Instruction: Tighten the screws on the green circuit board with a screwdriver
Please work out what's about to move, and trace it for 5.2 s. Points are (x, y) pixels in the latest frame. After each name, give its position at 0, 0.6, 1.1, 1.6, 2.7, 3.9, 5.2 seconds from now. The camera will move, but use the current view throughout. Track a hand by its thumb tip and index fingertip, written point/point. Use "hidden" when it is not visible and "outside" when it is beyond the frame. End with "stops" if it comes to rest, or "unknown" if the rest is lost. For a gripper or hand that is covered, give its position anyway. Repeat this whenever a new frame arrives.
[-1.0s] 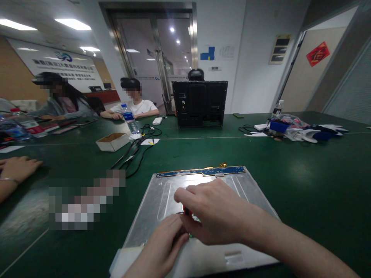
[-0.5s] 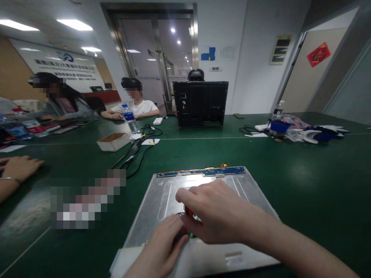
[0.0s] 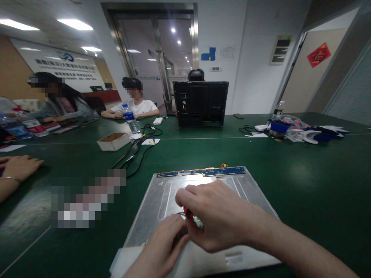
orange and black screwdriver: (187, 212) (188, 212) (189, 212) (197, 200) (246, 171) (250, 170) (239, 179)
left hand: (185, 235)/(191, 234) (185, 234)/(192, 234) (184, 235)/(192, 234) (186, 237)/(189, 238) (188, 193)/(189, 195) (218, 201)/(223, 203) (224, 204)/(223, 204)
right hand: (188, 225)/(185, 213) (185, 218)/(185, 210) (183, 216)/(184, 209) (194, 201)/(192, 195) (245, 170)/(248, 171) (248, 171)/(254, 167) (236, 176)/(237, 167)

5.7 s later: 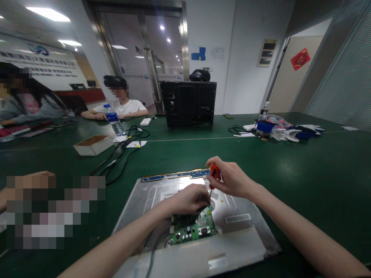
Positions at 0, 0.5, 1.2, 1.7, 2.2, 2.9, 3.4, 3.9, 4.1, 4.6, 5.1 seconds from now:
orange and black screwdriver: (213, 180) (211, 180) (215, 179) (223, 192) (231, 204) (240, 192) (240, 193) (243, 195) (242, 196) (223, 173) (219, 179)

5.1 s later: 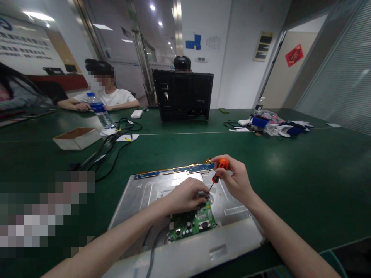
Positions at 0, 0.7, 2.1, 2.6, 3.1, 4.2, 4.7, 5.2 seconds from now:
left hand: (204, 201)/(210, 199) (204, 199)/(208, 202) (206, 199)/(210, 203) (203, 198)/(210, 202) (202, 198)/(210, 201) (205, 198)/(211, 202) (157, 172)/(163, 163) (151, 178)/(160, 174)
right hand: (214, 170)/(211, 166) (213, 175)/(208, 171) (209, 178)/(207, 161) stops

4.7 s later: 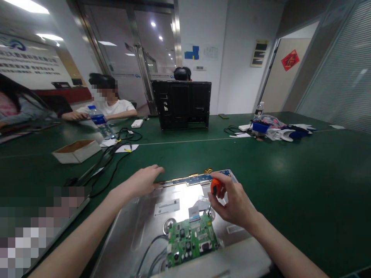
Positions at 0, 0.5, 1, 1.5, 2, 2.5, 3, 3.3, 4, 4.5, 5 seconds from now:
left hand: (156, 184)/(163, 175) (150, 191)/(159, 186) (154, 192)/(163, 185) (186, 200)/(192, 201) (203, 214)/(211, 221) (198, 215)/(212, 220) (198, 215)/(211, 221) (197, 215)/(212, 220) (195, 215)/(211, 218) (197, 215)/(211, 220) (198, 214)/(209, 221)
right hand: (212, 193)/(210, 178) (212, 194)/(210, 178) (211, 195)/(209, 179) (212, 195)/(211, 179) (212, 198)/(208, 179) (210, 196)/(207, 180) (207, 196)/(208, 181) (211, 196)/(206, 178) (212, 194)/(208, 176) (212, 196)/(207, 177) (209, 199)/(205, 184)

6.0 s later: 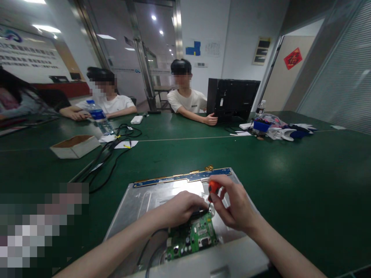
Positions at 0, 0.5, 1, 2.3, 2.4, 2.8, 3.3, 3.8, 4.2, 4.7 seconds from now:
right hand: (214, 197)/(209, 182) (212, 195)/(211, 178) (209, 194)/(208, 180) (209, 193)/(207, 177) (208, 194)/(207, 178) (215, 193)/(209, 173) (212, 194)/(207, 174) (211, 193)/(208, 176) (214, 193)/(208, 173) (210, 193)/(206, 179)

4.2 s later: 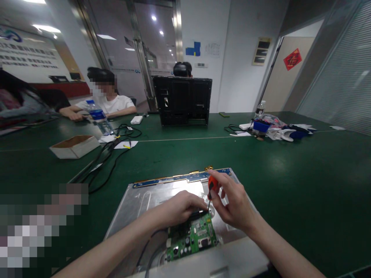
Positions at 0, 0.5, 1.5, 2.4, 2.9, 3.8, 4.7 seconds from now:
right hand: (214, 194)/(208, 173) (210, 194)/(205, 179) (211, 195)/(203, 181) (213, 192)/(207, 174) (211, 196)/(203, 177) (212, 192)/(205, 174) (209, 195)/(206, 181)

